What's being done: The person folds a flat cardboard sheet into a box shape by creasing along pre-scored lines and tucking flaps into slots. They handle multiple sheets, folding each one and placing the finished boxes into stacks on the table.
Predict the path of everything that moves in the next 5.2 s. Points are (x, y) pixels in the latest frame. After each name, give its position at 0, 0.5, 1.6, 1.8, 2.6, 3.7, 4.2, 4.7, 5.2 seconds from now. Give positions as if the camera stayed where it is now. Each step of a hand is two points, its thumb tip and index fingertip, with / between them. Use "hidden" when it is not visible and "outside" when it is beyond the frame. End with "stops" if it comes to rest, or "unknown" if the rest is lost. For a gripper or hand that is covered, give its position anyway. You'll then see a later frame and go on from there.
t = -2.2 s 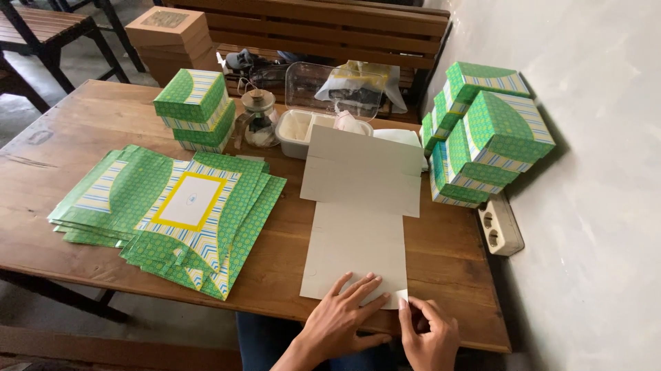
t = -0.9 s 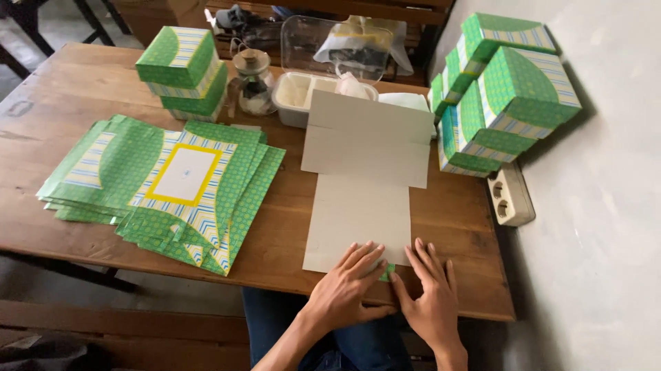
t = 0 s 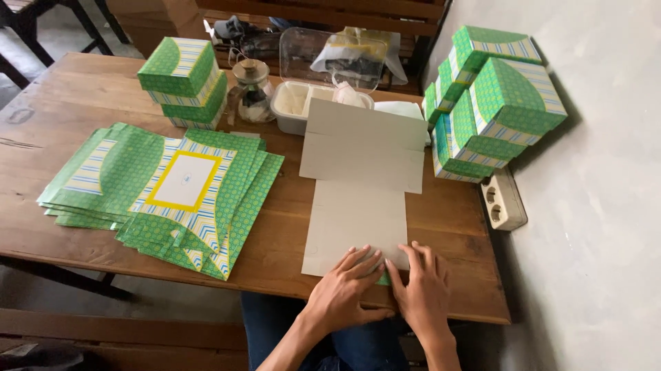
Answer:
left hand: (391, 313)/(386, 266) (391, 315)/(387, 271) (389, 309)/(386, 269) (388, 306)/(386, 270) (387, 308)/(386, 270) (383, 308)/(385, 267) (327, 297)/(298, 262) (346, 302)/(329, 267) (326, 287)/(330, 262)
right hand: (388, 265)/(398, 249) (394, 284)/(400, 254) (395, 275)/(401, 250) (393, 283)/(398, 256) (393, 265)/(405, 238) (391, 272)/(401, 242) (385, 271)/(370, 239) (356, 265)/(366, 236) (340, 268)/(366, 234)

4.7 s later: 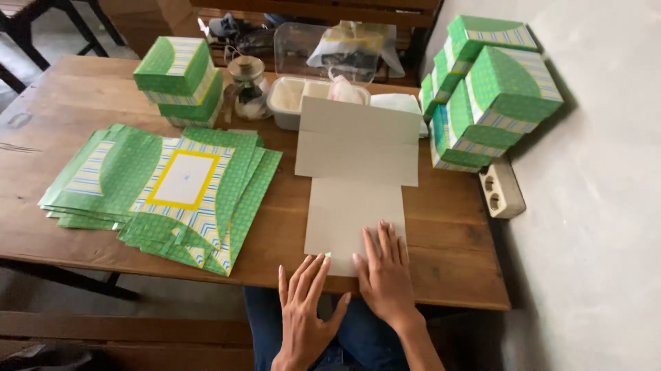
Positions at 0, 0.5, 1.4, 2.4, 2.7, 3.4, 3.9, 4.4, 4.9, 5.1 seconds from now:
left hand: (346, 295)/(329, 261) (326, 281)/(330, 257) (332, 276)/(335, 230) (327, 272)/(334, 230) (328, 278)/(334, 230) (331, 254)/(333, 232) (331, 270)/(335, 231) (333, 276)/(335, 231) (330, 267)/(340, 245) (319, 278)/(339, 261)
right hand: (356, 259)/(365, 230) (340, 262)/(365, 228) (337, 263)/(367, 228) (338, 262)/(367, 228) (337, 263)/(367, 229) (337, 263)/(367, 228) (338, 263)/(368, 229) (339, 263)/(368, 229) (346, 261)/(368, 230) (382, 268)/(365, 260)

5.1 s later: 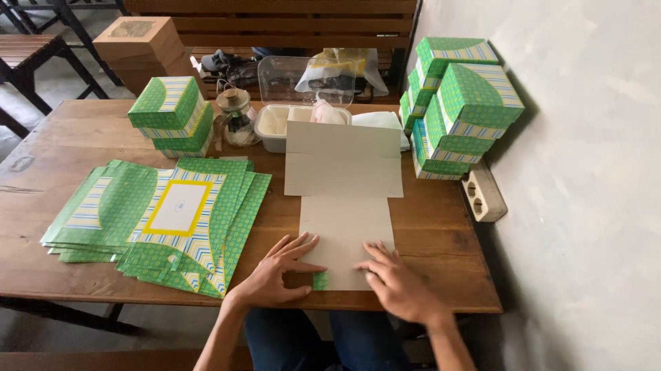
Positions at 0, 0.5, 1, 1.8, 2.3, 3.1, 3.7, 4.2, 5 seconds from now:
left hand: (308, 290)/(327, 272) (315, 280)/(319, 243) (318, 267)/(317, 247) (383, 305)/(380, 269) (380, 305)/(375, 260) (383, 318)/(366, 262) (385, 322)/(365, 263) (384, 329)/(366, 262) (385, 333)/(366, 263)
right hand: (368, 276)/(353, 270) (389, 283)/(392, 280) (381, 264)/(394, 274) (391, 260)/(388, 261) (376, 275)/(373, 261) (376, 265)/(400, 236) (370, 244)/(395, 214) (380, 268)/(400, 239) (376, 257)/(396, 231)

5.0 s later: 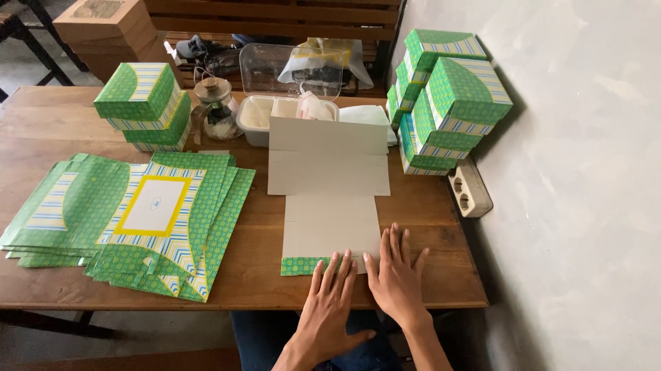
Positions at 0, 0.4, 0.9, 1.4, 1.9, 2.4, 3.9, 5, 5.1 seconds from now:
flat cardboard box blank, grey inside and green outside: (330, 199) (330, 199) (330, 199) (329, 201) (320, 198) (317, 198) (332, 201) stops
left hand: (375, 334)/(356, 264) (378, 333)/(355, 264) (382, 335)/(356, 263) (342, 305)/(329, 252) (304, 282)/(259, 246) (299, 278)/(261, 246) (308, 270)/(308, 261) (306, 273)/(312, 242) (306, 275)/(311, 242)
right hand: (365, 257)/(386, 229) (362, 243)/(385, 216) (368, 273)/(393, 242) (358, 267)/(351, 219) (307, 261)/(326, 227) (307, 261)/(317, 228) (315, 267)/(332, 233) stops

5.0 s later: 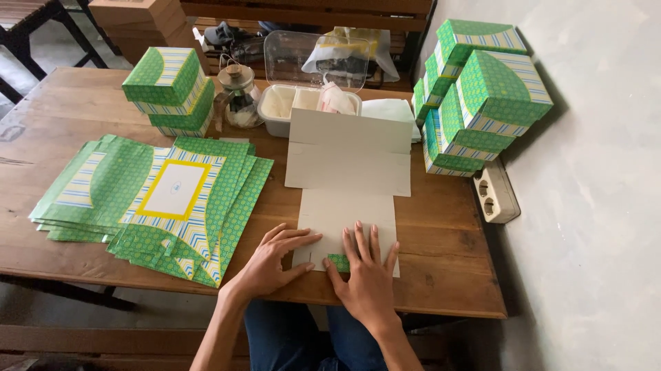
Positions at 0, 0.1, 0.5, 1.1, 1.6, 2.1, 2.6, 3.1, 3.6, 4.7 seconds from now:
left hand: (314, 266)/(322, 236) (314, 268)/(322, 235) (311, 261)/(322, 234) (310, 276)/(324, 237) (309, 257)/(322, 236) (314, 274)/(323, 237) (311, 262)/(322, 236) (311, 263)/(321, 237) (315, 265)/(319, 234) (301, 280)/(314, 277)
right hand: (326, 262)/(344, 229) (326, 261)/(345, 229) (326, 262)/(346, 229) (326, 261)/(345, 229) (326, 262)/(346, 229) (327, 262)/(346, 230) (327, 262)/(346, 230) (327, 262)/(346, 230) (347, 260)/(368, 231) (405, 284)/(399, 282)

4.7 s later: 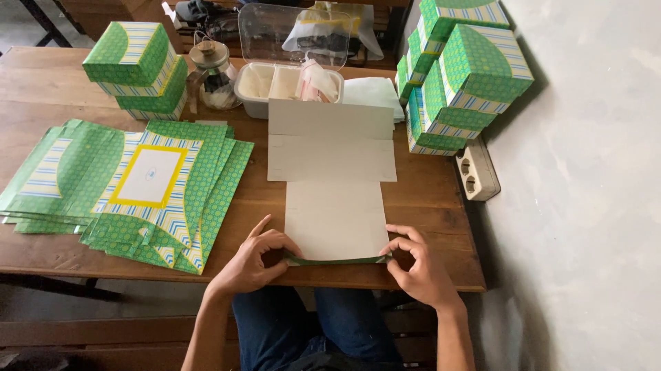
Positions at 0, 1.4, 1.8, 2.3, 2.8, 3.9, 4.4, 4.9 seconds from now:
left hand: (286, 262)/(299, 259) (340, 270)/(342, 251) (372, 260)/(371, 228) (372, 260)/(371, 228) (370, 262)/(372, 236) (372, 258)/(368, 228) (366, 254)/(369, 226) (367, 255)/(366, 225)
right hand: (390, 262)/(384, 261) (395, 237)/(387, 231) (396, 238)/(389, 228) (388, 243)/(384, 223) (389, 247)/(385, 230) (375, 249)/(371, 233) (374, 279)/(374, 248) (374, 275)/(371, 250)

